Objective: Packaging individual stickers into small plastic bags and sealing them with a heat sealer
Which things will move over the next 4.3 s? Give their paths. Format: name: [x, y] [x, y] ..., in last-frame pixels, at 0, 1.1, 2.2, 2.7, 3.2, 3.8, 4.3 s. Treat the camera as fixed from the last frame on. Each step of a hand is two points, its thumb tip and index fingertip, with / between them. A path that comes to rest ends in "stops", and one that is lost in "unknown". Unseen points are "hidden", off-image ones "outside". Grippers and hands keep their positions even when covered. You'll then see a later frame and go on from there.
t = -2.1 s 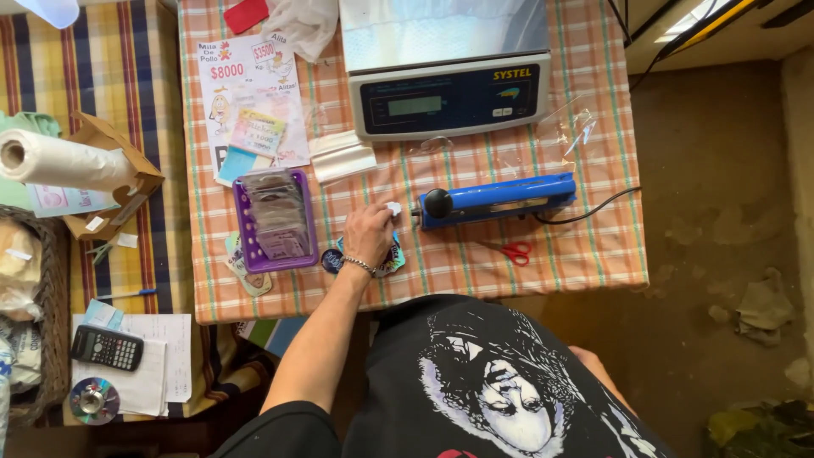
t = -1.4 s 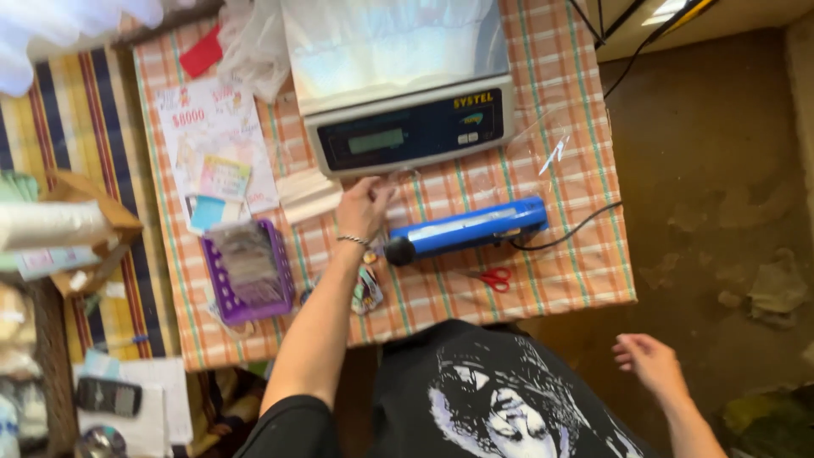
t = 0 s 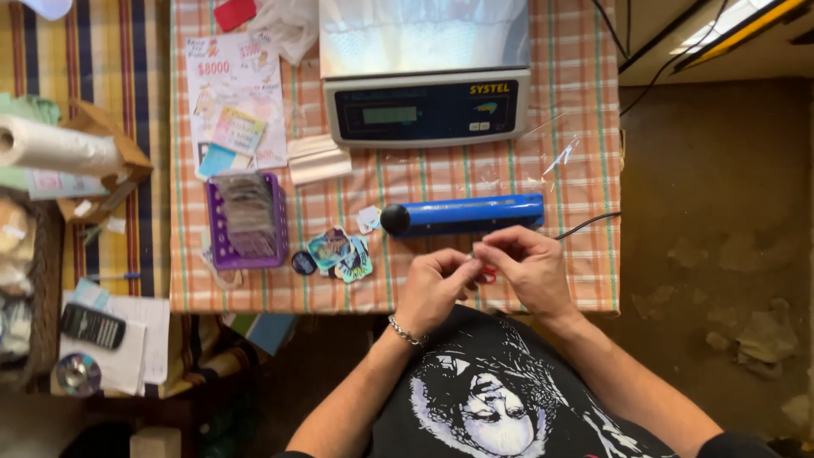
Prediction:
small red scissors: [487, 272] [483, 264] [408, 296] [414, 296] [433, 276] hidden hidden
small clear plastic bag: [474, 257] [385, 268] [384, 263] [391, 263] [396, 264] [402, 270] [419, 273]
left hand: [481, 260]/[478, 260] [386, 275]/[382, 267] [391, 271]/[375, 254] [399, 272]/[382, 259] [401, 274]/[384, 259] [407, 273]/[396, 269] [418, 281]/[415, 272]
right hand: [477, 244]/[483, 237] [496, 275]/[492, 260] [396, 316]/[393, 290] [401, 315]/[399, 296] [422, 298]/[418, 275] [443, 273]/[439, 260] [422, 283]/[418, 287]

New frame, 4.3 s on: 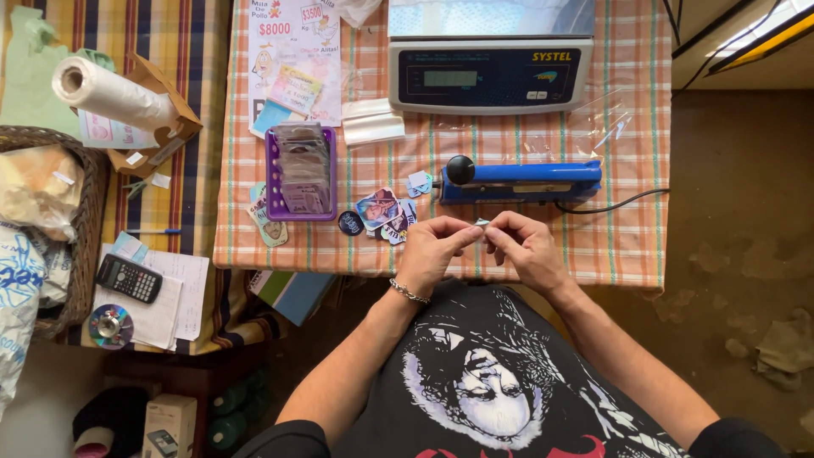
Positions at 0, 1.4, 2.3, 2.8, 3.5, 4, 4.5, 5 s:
small clear plastic bag: [481, 224] [494, 243] [543, 272] [502, 261] [507, 260] [513, 256] [518, 251] [525, 247]
holographic text sticker: hidden hidden [393, 163] [451, 206] [516, 236] stops
left hand: [481, 231]/[475, 224] [489, 230]/[484, 209] [391, 170]/[391, 161] [434, 193]/[441, 183] [505, 226]/[526, 183] [511, 224]/[539, 180] [512, 222]/[540, 169] [515, 219]/[544, 167]
right hand: [484, 234]/[479, 238] [490, 243]/[494, 240] [537, 256]/[539, 252] [502, 246]/[501, 241] [505, 260]/[503, 254] [514, 254]/[511, 250] [518, 254]/[516, 248] [535, 241]/[524, 244]

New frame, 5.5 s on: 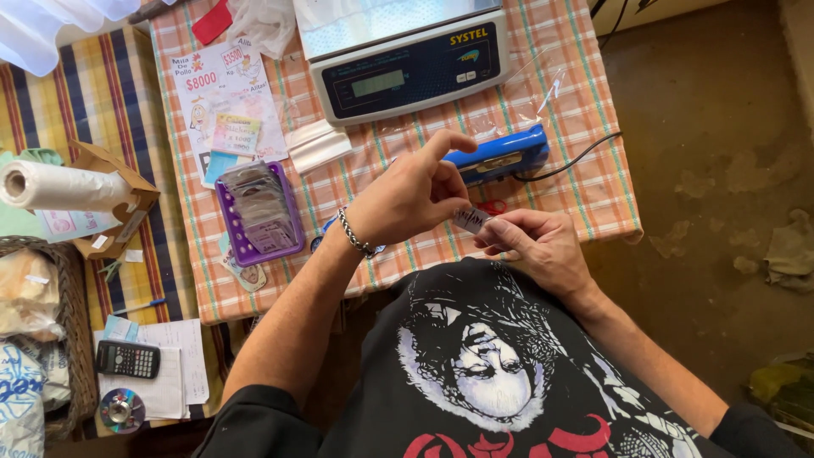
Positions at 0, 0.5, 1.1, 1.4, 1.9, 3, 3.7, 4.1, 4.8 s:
holographic text sticker: [472, 219] [470, 221] [475, 223] [472, 217] [465, 239] [363, 183] stops
left hand: [463, 206]/[478, 150] [466, 209]/[478, 160] [466, 216]/[472, 211] [471, 226]/[475, 210] [464, 250]/[469, 229] [364, 185]/[355, 170] [350, 185]/[350, 182] [338, 189]/[340, 184] [340, 186]/[338, 186]
right hand: [492, 221]/[484, 226] [494, 219]/[486, 222] [491, 220]/[485, 215] [487, 223]/[486, 212] [479, 239]/[479, 224] [486, 255]/[488, 243] [472, 255]/[476, 244] [486, 251]/[491, 240] [492, 250]/[497, 241]

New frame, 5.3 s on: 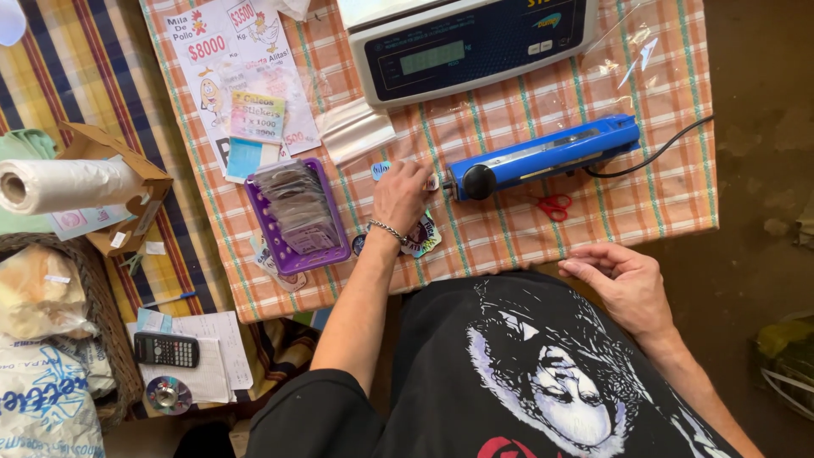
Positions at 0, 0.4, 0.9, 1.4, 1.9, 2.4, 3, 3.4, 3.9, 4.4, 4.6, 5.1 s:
small clear plastic bag: hidden hidden hidden hidden hidden hidden [571, 261] [595, 256] [633, 290] [618, 307] [606, 305] [598, 308]
holographic text sticker: [431, 182] [431, 182] [431, 182] [431, 182] [415, 185] [380, 177] [468, 199] [636, 288] [694, 329] [668, 352] [654, 352] [649, 363]
left hand: [425, 184]/[430, 167] [433, 185]/[428, 172] [394, 176]/[393, 174] [398, 186]/[376, 174] [409, 183]/[407, 187] [382, 175]/[372, 174] [435, 204]/[434, 198] [578, 268]/[578, 266] [634, 304]/[633, 307] [606, 314]/[605, 319] [591, 314]/[591, 319] [579, 313]/[581, 317]
right hand: [565, 269]/[568, 256] [563, 268]/[567, 256] [562, 265]/[565, 251] [566, 256]/[568, 245] [577, 257]/[579, 244] [573, 256]/[575, 243] [578, 253]/[576, 230] [607, 268]/[601, 242] [645, 296]/[639, 268] [623, 290]/[612, 275] [613, 287]/[606, 272] [603, 299]/[595, 291]

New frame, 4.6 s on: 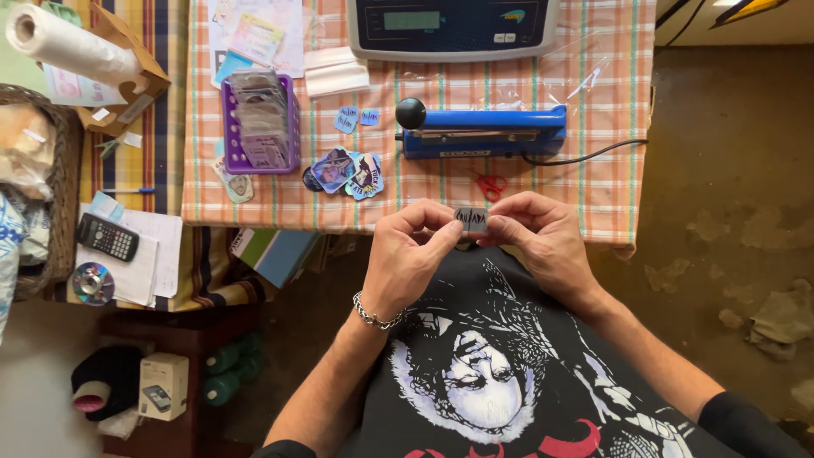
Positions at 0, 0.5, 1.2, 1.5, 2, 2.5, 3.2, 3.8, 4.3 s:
small clear plastic bag: [478, 229] [468, 226] [470, 224] [473, 220] [473, 218] [474, 216] [464, 228] [473, 177] [461, 179]
holographic text sticker: [472, 219] [461, 215] [467, 216] [473, 215] [474, 214] [474, 213] [466, 228] [474, 176] [462, 178]
left hand: [457, 224]/[458, 230] [447, 220]/[449, 227] [455, 221]/[455, 225] [462, 218]/[463, 217] [463, 224]/[478, 218] [479, 231]/[473, 227] [455, 229]/[452, 221] [465, 180]/[463, 175] [461, 184]/[459, 180]
right hand: [491, 219]/[491, 209] [475, 219]/[473, 216] [480, 215]/[478, 208] [478, 219]/[476, 209] [475, 220]/[477, 206] [483, 209]/[487, 204] [483, 225]/[484, 196] [490, 177]/[489, 146] [477, 178]/[476, 143]

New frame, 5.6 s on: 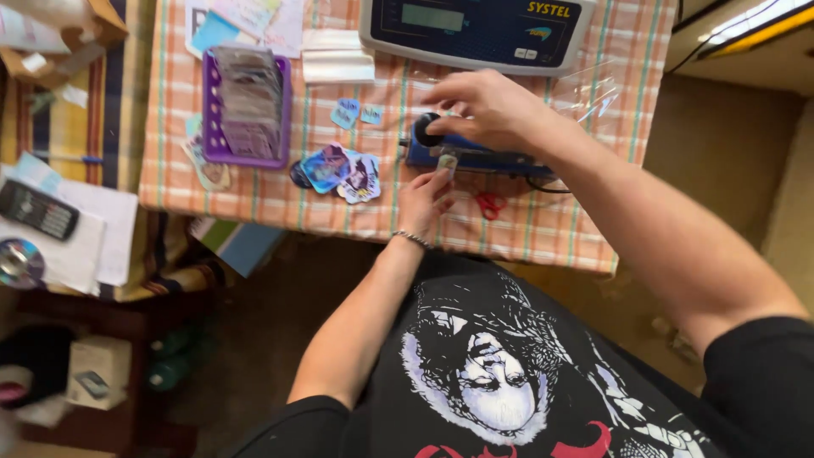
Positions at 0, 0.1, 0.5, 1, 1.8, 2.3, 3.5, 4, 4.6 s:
small clear plastic bag: [446, 164] [459, 166] [471, 163] [471, 163] [481, 164] [443, 210] [259, 205] hidden hidden
blue heat sealer: [483, 150] [485, 150] [486, 152] [483, 151] [482, 151] [484, 155] [500, 149] stops
holographic text sticker: [446, 163] [459, 164] [471, 162] [471, 162] [481, 164] [443, 208] [259, 204] hidden hidden
left hand: [448, 172]/[446, 177] [461, 170]/[458, 173] [474, 169]/[470, 170] [475, 168]/[470, 169] [479, 170]/[481, 172] [447, 218]/[452, 221] [279, 218]/[278, 220] [257, 193]/[255, 198] [447, 225]/[432, 231]
right hand: [432, 122]/[427, 94] [428, 133]/[419, 115] [430, 143]/[417, 123] [427, 142]/[417, 126] [430, 141]/[421, 128] [435, 144]/[423, 129] [406, 171]/[411, 177] [510, 216]/[504, 223] [560, 206]/[558, 193]

